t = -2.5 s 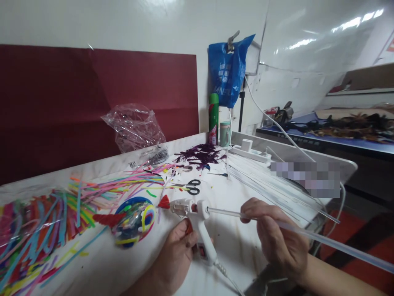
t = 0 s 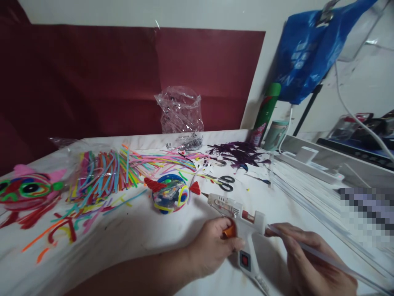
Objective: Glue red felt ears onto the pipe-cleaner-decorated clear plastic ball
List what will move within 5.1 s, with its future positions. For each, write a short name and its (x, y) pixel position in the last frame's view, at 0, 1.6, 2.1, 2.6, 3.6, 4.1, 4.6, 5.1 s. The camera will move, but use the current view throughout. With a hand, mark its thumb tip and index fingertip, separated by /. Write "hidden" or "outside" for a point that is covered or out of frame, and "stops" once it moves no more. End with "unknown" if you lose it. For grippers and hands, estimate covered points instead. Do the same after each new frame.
white hot glue gun: (239, 222) (222, 195) (218, 196) (220, 198) (222, 201) stops
long translucent glue stick: (329, 261) (300, 206) (287, 207) (286, 210) stops
left hand: (254, 246)/(247, 237) (158, 208)/(145, 192) (169, 199)/(161, 186) (172, 202)/(162, 187) (173, 205)/(163, 188) stops
right hand: (285, 240)/(280, 236) (214, 193)/(210, 205) (211, 195)/(210, 209) (213, 196)/(213, 212) (213, 200)/(212, 209) (212, 200)/(213, 213) (215, 201)/(217, 215) (214, 201)/(216, 215)

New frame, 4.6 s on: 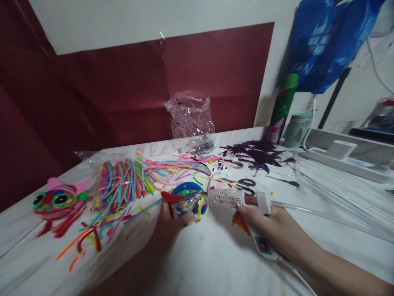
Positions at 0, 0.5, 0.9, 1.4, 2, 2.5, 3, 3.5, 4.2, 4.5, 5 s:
long translucent glue stick: (331, 218) (331, 219) (333, 222) (334, 225) (334, 225) (336, 224) (335, 220) (336, 220) (336, 219) (335, 220) (335, 224)
right hand: (239, 208)/(243, 224) (238, 209)/(241, 224) (236, 212)/(232, 221) (237, 212)/(235, 222) (236, 212)/(238, 225) (236, 209)/(240, 225) (238, 206)/(243, 225) (239, 206)/(242, 224) (239, 205)/(241, 223) (239, 204)/(242, 223) (240, 207)/(241, 228)

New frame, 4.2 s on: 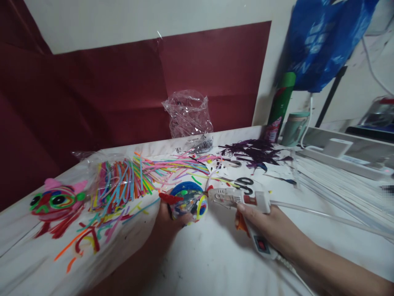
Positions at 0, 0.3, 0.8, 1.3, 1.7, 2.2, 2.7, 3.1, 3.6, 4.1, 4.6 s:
long translucent glue stick: (330, 216) (329, 217) (329, 221) (329, 223) (330, 226) (329, 227) (329, 225) (332, 223) (335, 224) (335, 223) (338, 225)
right hand: (236, 203)/(239, 221) (236, 202)/(239, 222) (237, 206)/(238, 227) (233, 210)/(232, 222) (231, 214)/(231, 227) (233, 214)/(239, 234) (233, 212)/(238, 228) (234, 207)/(237, 224) (234, 209)/(236, 224) (235, 206)/(236, 222) (235, 209)/(239, 230)

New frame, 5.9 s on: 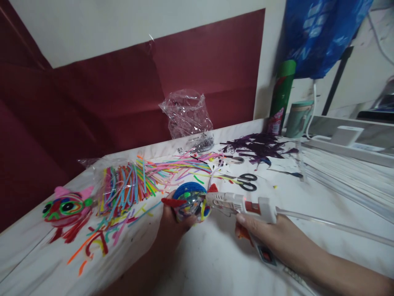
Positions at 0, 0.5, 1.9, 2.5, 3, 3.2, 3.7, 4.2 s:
long translucent glue stick: (334, 227) (328, 229) (358, 214) (354, 211) (352, 211) (351, 210) (350, 211) (347, 215)
right hand: (234, 214)/(244, 233) (234, 217)/(243, 234) (238, 206)/(246, 228) (238, 205)/(248, 227) (239, 206)/(248, 229) (238, 204)/(250, 229) (238, 205)/(249, 228) (238, 209)/(248, 231)

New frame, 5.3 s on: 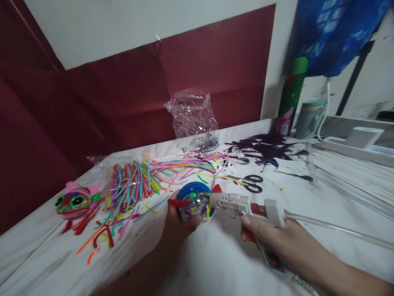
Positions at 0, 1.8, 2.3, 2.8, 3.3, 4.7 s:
white hot glue gun: (255, 213) (272, 183) (268, 184) stops
long translucent glue stick: (337, 229) (367, 192) (351, 192) stops
red triangular ear: (217, 190) (217, 190) (216, 191) (224, 197) (234, 197) hidden
right hand: (240, 215)/(248, 236) (275, 168)/(282, 183) (222, 192)/(217, 190) (225, 199)/(221, 191) (237, 197)/(232, 200) (246, 247)/(242, 249)

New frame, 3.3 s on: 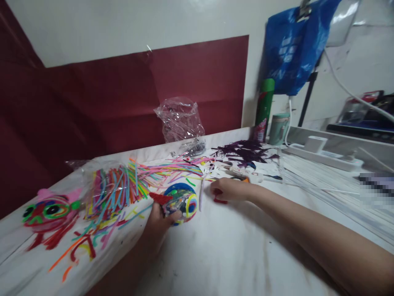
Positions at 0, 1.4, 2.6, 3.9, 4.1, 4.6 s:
pipe-cleaner-decorated clear plastic ball: (180, 203) (181, 205) (185, 207) (185, 204) (181, 205) (175, 211)
red triangular ear: (219, 197) hidden (194, 191) (186, 186) (187, 186) (185, 195)
left hand: (180, 210)/(171, 194) (181, 213)/(172, 196) (184, 216)/(176, 191) (179, 210)/(178, 194) (179, 212)/(173, 194) (181, 218)/(162, 196)
right hand: (221, 197)/(217, 200) (229, 242)/(225, 245) (196, 191)/(196, 196) (203, 177)/(209, 182) (200, 190)/(202, 189) (188, 214)/(184, 206)

